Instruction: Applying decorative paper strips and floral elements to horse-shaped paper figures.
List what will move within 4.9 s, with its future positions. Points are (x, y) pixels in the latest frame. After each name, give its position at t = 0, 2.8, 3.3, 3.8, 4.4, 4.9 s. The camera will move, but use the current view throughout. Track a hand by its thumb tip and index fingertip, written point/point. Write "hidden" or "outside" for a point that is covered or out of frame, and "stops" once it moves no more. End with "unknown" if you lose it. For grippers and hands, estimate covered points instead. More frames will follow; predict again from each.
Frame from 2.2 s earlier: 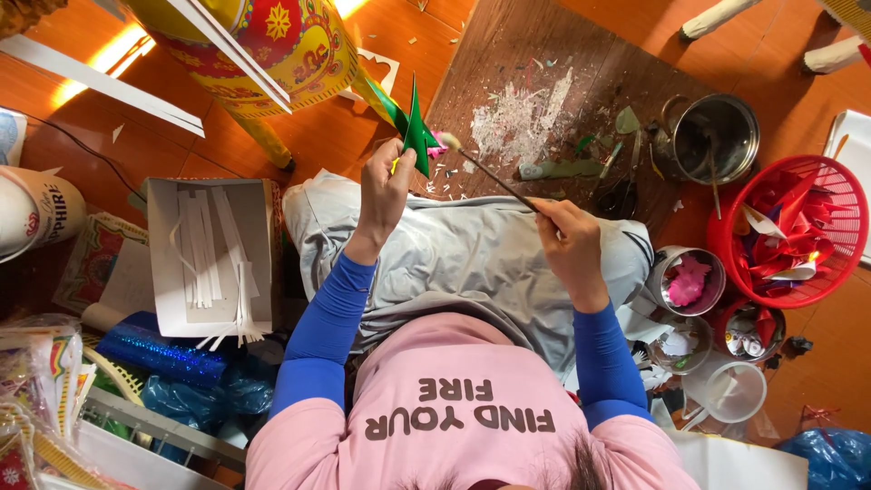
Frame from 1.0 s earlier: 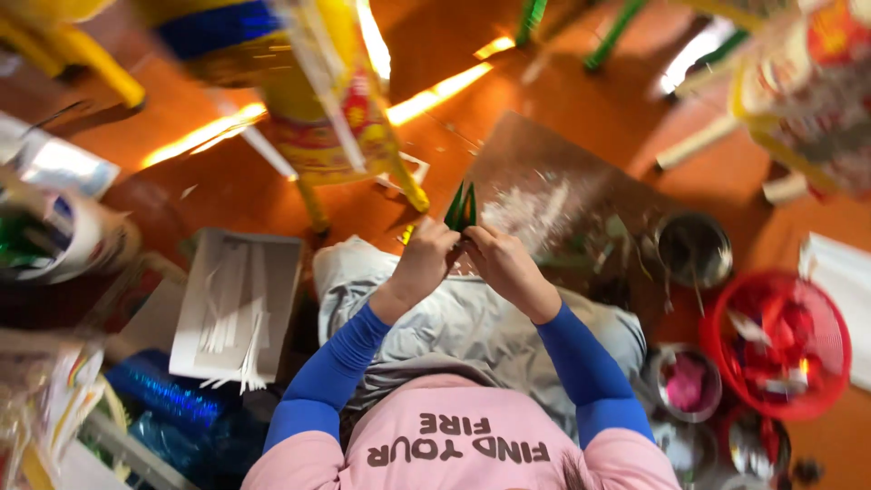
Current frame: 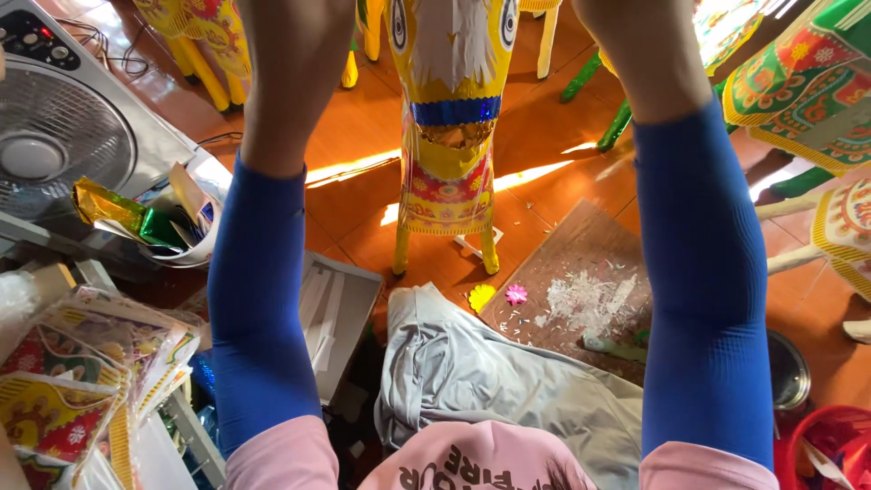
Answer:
green foil paper ears: hidden hidden (568, 174) (534, 251) (632, 295) (630, 305)
left hand: (343, 2)/outside (561, 79)/(589, 42) (581, 170)/(610, 148) (548, 284)/(567, 275) (502, 350)/(514, 338) (479, 362)/(486, 355)
right hand: (580, 22)/(576, 18) (632, 56)/(645, 55) (597, 172)/(599, 165) (567, 279)/(571, 277) (663, 308)/(662, 311) (717, 358)/(714, 360)

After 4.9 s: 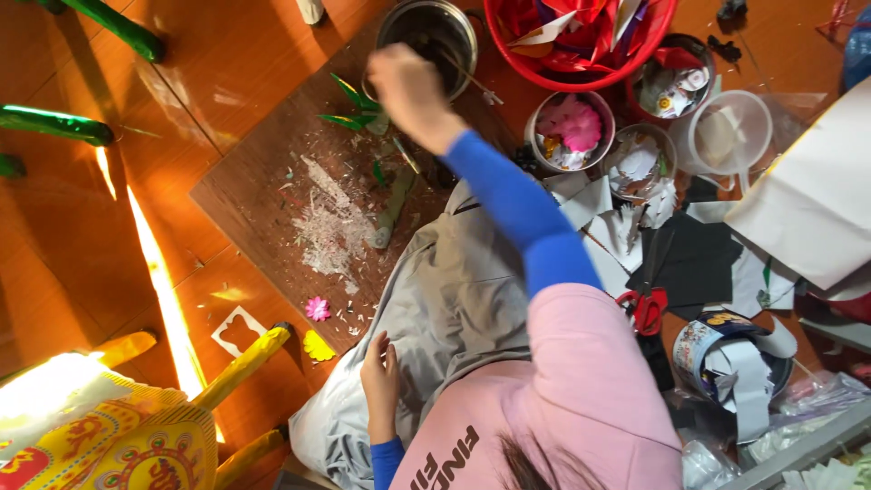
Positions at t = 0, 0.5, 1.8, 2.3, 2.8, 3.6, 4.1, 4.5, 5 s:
yellow paper ears: hidden hidden (444, 33) (293, 338) (270, 359) (304, 331) (246, 360) (230, 388) (228, 401)
wooden glue brush: (423, 103) (423, 103) (423, 103) (423, 103) (423, 103) (404, 70) (352, 198) (305, 311) (305, 323)
left hand: (390, 346)/(384, 333) (385, 350)/(379, 338) (368, 363)/(361, 350) (336, 368)/(330, 353) (303, 378)/(279, 361) (327, 336)/(326, 346) (280, 352)/(271, 344) (250, 388)/(254, 377) (245, 402)/(259, 393)
right hand: (380, 75)/(383, 78) (530, 70)/(523, 68) (469, 31)/(470, 26) (304, 327)/(303, 327) (300, 360)/(292, 358) (420, 79)/(410, 77) (390, 180)/(377, 177) (327, 317)/(315, 318) (324, 334)/(312, 335)

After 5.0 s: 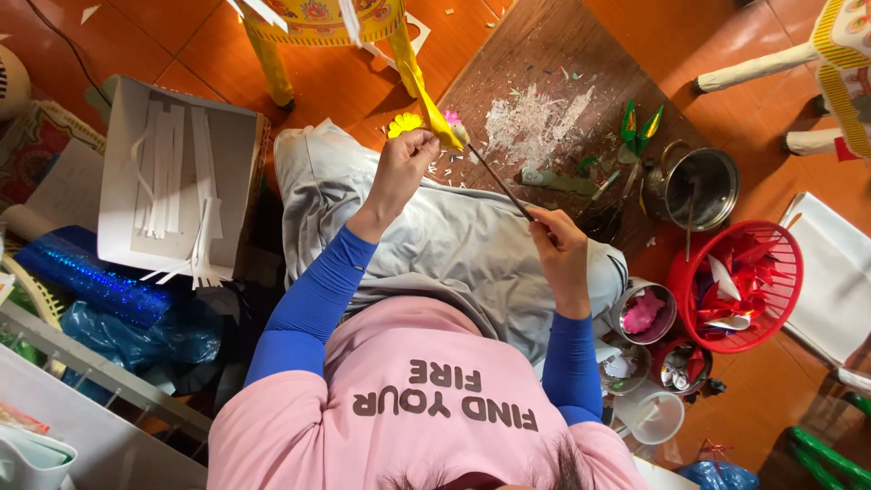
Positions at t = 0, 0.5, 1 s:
wooden glue brush: (495, 177) (501, 180) (523, 185)
left hand: (439, 141)/(445, 152) (424, 146)/(422, 155) (429, 145)/(421, 156)
right hand: (532, 222)/(530, 210) (539, 219)/(540, 210) (558, 222)/(558, 218)

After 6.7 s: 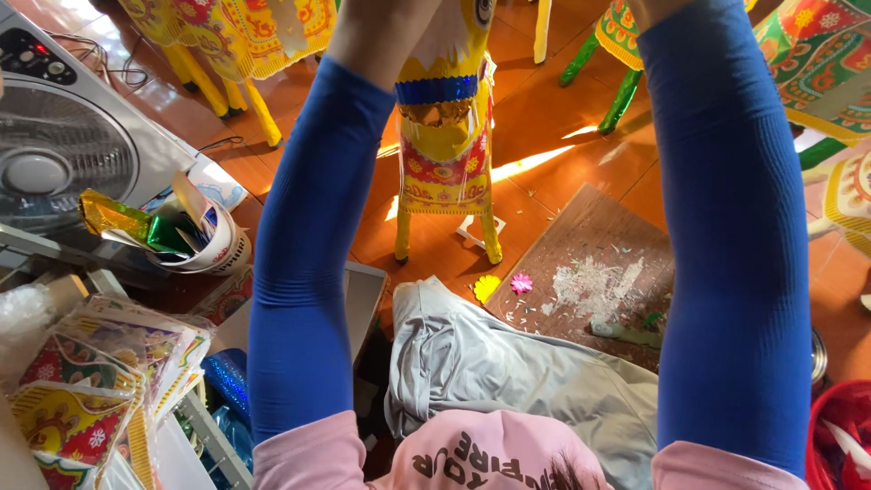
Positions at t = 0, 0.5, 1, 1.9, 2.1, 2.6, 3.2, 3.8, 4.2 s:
stack of yellow paper flowers: (486, 287) (486, 287) (486, 287) (486, 287) (485, 283) (523, 300) (532, 305) (533, 312) (537, 316)

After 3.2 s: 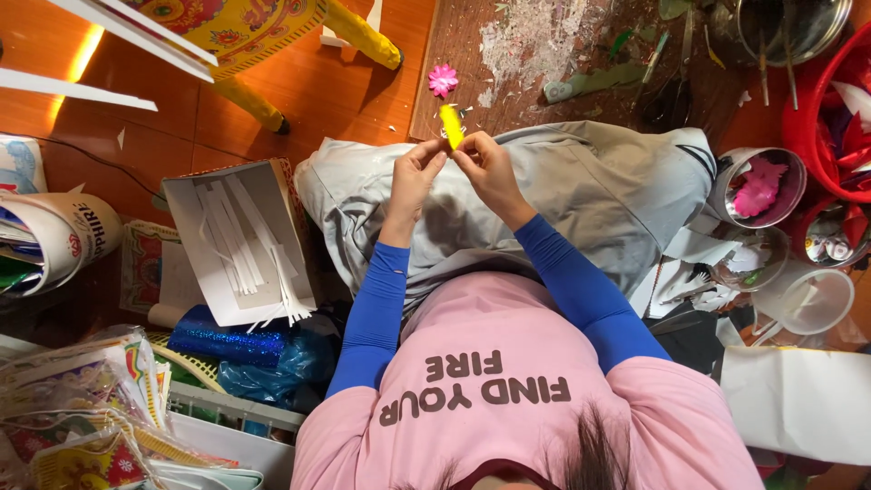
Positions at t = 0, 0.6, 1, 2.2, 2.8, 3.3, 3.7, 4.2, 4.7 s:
stack of yellow paper flowers: (450, 125) (459, 127) (465, 133) (455, 136) (453, 149) (452, 141) (453, 144) (450, 164) (467, 171)
left hand: (445, 153)/(448, 137) (453, 152)/(455, 135) (453, 156)/(459, 148) (454, 157)/(454, 155) (431, 154)/(432, 153) (436, 146)/(435, 145) (447, 157)/(435, 132) (448, 156)/(433, 136) (463, 171)/(447, 162)
right hand: (453, 152)/(459, 151) (462, 149)/(465, 151) (460, 156)/(462, 156) (460, 158)/(465, 156) (474, 148)/(478, 147) (463, 144)/(464, 132) (463, 146)/(465, 137) (454, 155)/(450, 149) (463, 157)/(467, 157)

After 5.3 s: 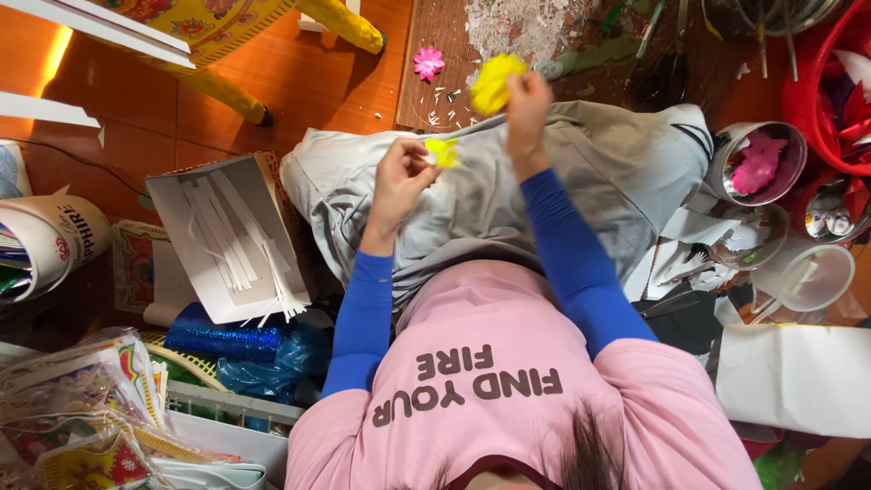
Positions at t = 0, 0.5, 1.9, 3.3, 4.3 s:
wooden glue brush: (761, 42) (761, 42) (772, 9) (465, 168) (748, 45)
stack of yellow paper flowers: (497, 83) (484, 37) stops
single yellow paper flower: (441, 151) (434, 149) (423, 143) (392, 134) (358, 166)
left hand: (438, 168)/(425, 151) (421, 170)/(413, 140) (421, 144)/(423, 130) (373, 140)/(387, 129) (333, 165)/(351, 153)
right hand: (509, 76)/(508, 80) (460, 117)/(450, 118) (756, 78)/(753, 56) (514, 184)/(503, 167) (419, 101)/(414, 87)

